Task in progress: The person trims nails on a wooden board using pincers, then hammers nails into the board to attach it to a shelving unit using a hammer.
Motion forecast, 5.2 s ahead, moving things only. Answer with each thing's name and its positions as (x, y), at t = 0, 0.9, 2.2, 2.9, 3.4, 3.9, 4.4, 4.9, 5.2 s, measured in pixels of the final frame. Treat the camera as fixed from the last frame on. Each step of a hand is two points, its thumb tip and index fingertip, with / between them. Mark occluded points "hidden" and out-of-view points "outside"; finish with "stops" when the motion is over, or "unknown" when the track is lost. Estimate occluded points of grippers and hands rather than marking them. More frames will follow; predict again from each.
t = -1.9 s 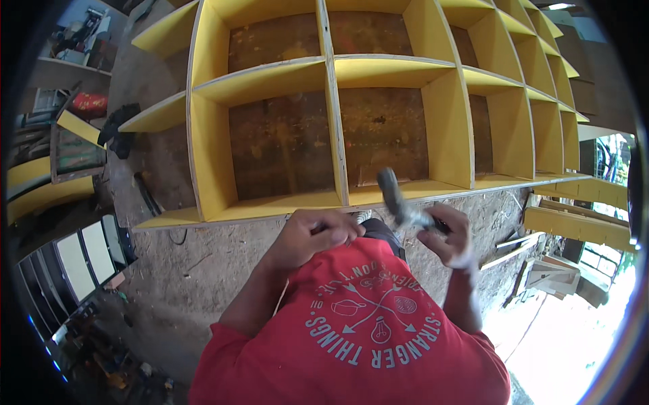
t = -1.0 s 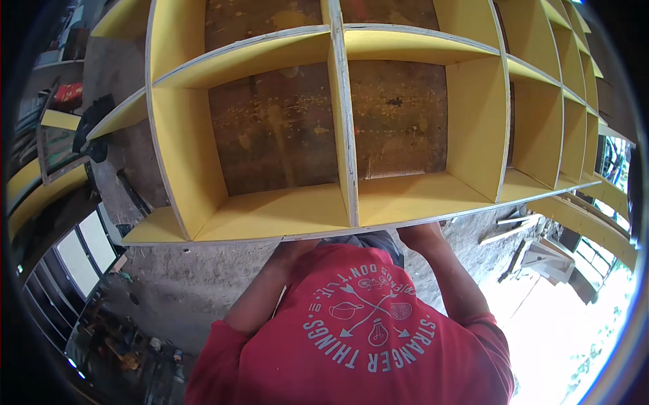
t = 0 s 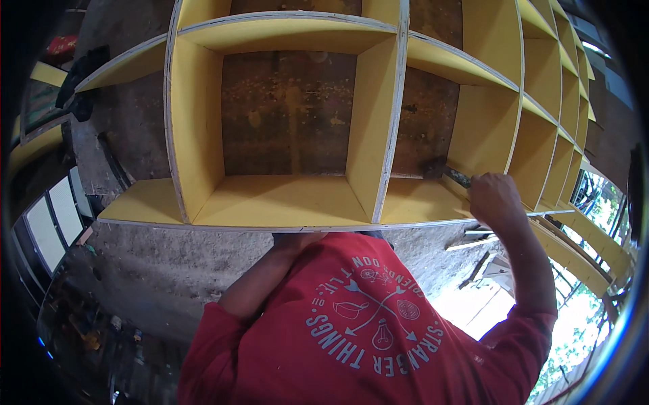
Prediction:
claw hammer: (454, 176) (411, 183) (378, 235) (368, 220) (371, 218) (373, 230) (371, 226) (368, 220) (368, 217)
left hand: (332, 221)/(331, 209) (329, 213)/(328, 202) (340, 182)/(334, 173) (336, 186)/(332, 176) (329, 184)/(325, 176) (347, 230)/(328, 221) (374, 165)/(344, 161) (380, 167)/(345, 163) (385, 171)/(345, 166)
right hand: (479, 192)/(479, 194) (430, 211)/(429, 214) (406, 250)/(405, 233) (395, 235)/(390, 220) (397, 230)/(391, 217) (395, 240)/(390, 225) (390, 235)/(382, 223) (393, 226)/(386, 214) (393, 226)/(383, 215)

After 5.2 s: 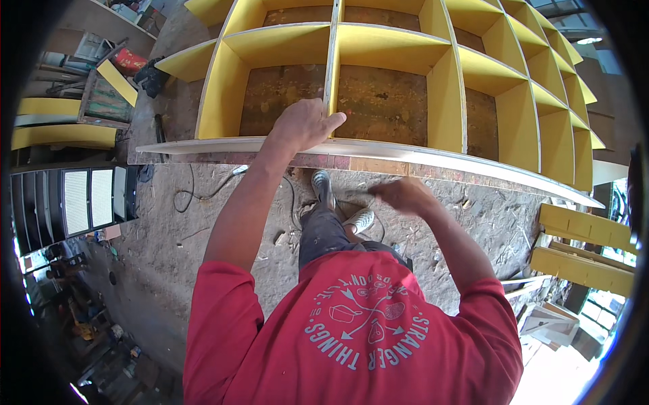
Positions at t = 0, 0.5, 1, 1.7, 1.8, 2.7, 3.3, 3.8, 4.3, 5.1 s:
claw hammer: (353, 192) (357, 226) (353, 203) (358, 233) (353, 176) (354, 174) (357, 173) (357, 233) (349, 185) (420, 170)
left hand: (342, 115)/(318, 123) (342, 119)/(318, 125) (343, 117)/(318, 127) (336, 120)/(322, 124) (334, 120)/(321, 124) (341, 119)/(321, 122) (336, 120)/(322, 123) (340, 118)/(320, 121) (340, 122)/(320, 121) (344, 168)/(351, 155)
right hand: (379, 202)/(369, 193) (381, 213)/(371, 209) (373, 206)/(363, 197) (380, 222)/(374, 221) (379, 185)/(376, 181) (380, 186)/(375, 176) (383, 193)/(376, 181) (377, 216)/(367, 211) (379, 198)/(369, 186) (389, 224)/(392, 213)

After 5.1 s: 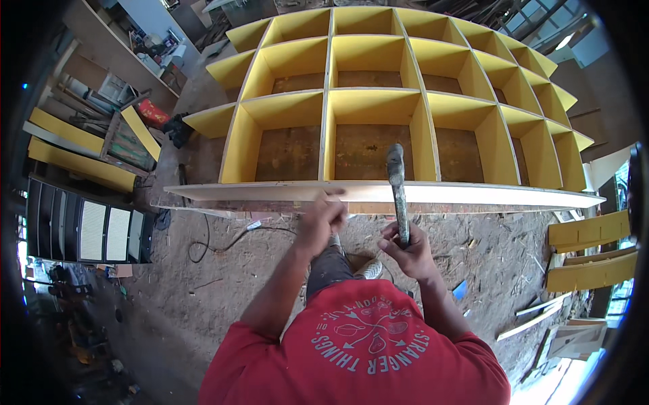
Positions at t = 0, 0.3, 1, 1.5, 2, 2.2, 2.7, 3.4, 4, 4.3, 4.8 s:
claw hammer: (400, 197) (371, 206) (382, 216) (361, 224) (369, 233) (362, 243) (349, 239) (347, 238) (350, 262) (350, 254) (348, 223)
small metal nail: hidden hidden (367, 245) (359, 242) (327, 202) (329, 200) (329, 201) (326, 200) (320, 200) stops
left hand: (338, 203)/(343, 193) (368, 247)/(374, 224) (361, 242)/(369, 239) (352, 240)/(356, 237) (328, 206)/(327, 207) (330, 205)/(328, 206) (328, 202)/(327, 204) (324, 203)/(319, 207) (306, 155)/(300, 159) stops
right hand: (378, 246)/(380, 237) (370, 253)/(371, 246) (370, 252)/(375, 243) (361, 251)/(365, 243) (390, 251)/(398, 248) (381, 257)/(388, 252) (374, 245)/(379, 238) (375, 239)/(378, 233) (376, 256)/(372, 251) (377, 249)/(374, 248) (375, 223)/(375, 222)

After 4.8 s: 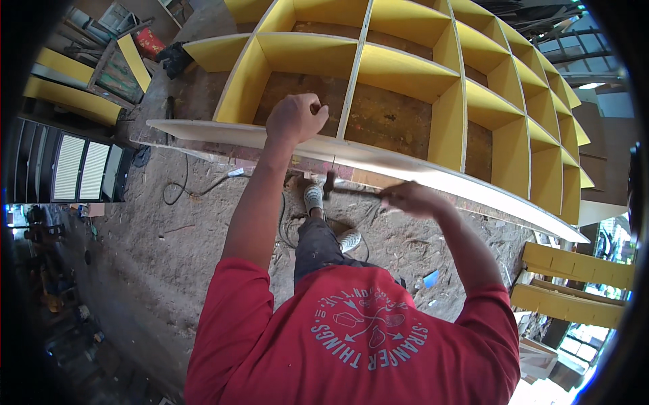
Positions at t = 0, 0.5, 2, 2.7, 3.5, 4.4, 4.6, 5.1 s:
claw hammer: (353, 192) (357, 242) (350, 240) (344, 249) (355, 182) (357, 178) (347, 222) (362, 192)
left hand: (325, 110)/(314, 112) (327, 110)/(316, 112) (326, 109)/(315, 112) (327, 110)/(315, 112) (326, 108)/(314, 110) (328, 111)/(317, 113) (323, 112)/(314, 115) (307, 99)/(310, 96)
right hand: (384, 199)/(382, 198) (383, 228)/(377, 224) (374, 240)/(366, 233) (375, 238)/(367, 232) (382, 206)/(376, 200) (386, 191)/(382, 183) (376, 222)/(370, 213) (386, 219)/(385, 210)

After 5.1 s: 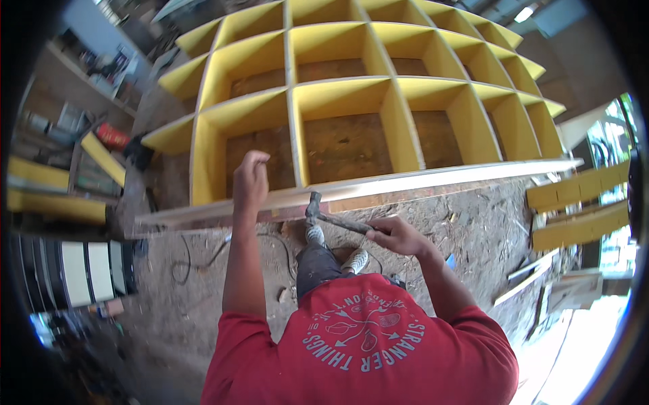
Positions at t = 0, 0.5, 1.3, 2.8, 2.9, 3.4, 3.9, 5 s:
claw hammer: (340, 221) (407, 179) (450, 134) (464, 136) (465, 156) (445, 225) (441, 235) (439, 228)
small metal nail: hidden hidden (451, 180) (419, 188) (414, 186) stops
left hand: (261, 159)/(263, 154) (381, 216)/(393, 196) (445, 191)/(445, 196) (411, 195)/(409, 196) (409, 195)/(405, 194) (408, 188)/(405, 191) stops
right hand: (369, 237)/(367, 228) (385, 219)/(386, 207) (448, 177)/(449, 168) (474, 173)/(466, 162) (480, 193)/(475, 180) (471, 232)/(464, 223) (470, 229)/(457, 224) (468, 221)/(456, 218)

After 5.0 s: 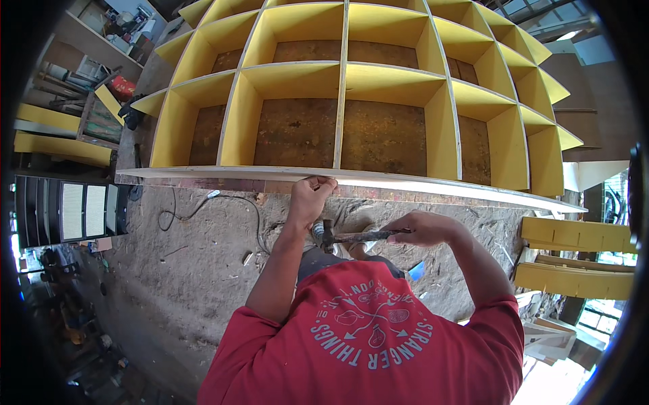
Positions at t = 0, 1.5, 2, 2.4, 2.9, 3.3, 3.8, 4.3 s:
claw hammer: (356, 237) (387, 226) (365, 230) (358, 234) (357, 229) (359, 240) (361, 212) (362, 255)
left hand: (333, 183)/(335, 185) (339, 153)/(328, 149) (334, 173)/(330, 152) (337, 175)/(329, 156) (333, 175)/(326, 156) (336, 169)/(326, 154) (339, 168)/(329, 153) (338, 165)/(328, 148)
right hand: (390, 240)/(383, 232) (413, 248)/(411, 238) (392, 244)/(394, 235) (385, 243)/(382, 235) (387, 244)/(382, 234) (394, 242)/(384, 231) (397, 219)/(391, 210) (394, 243)/(383, 237)

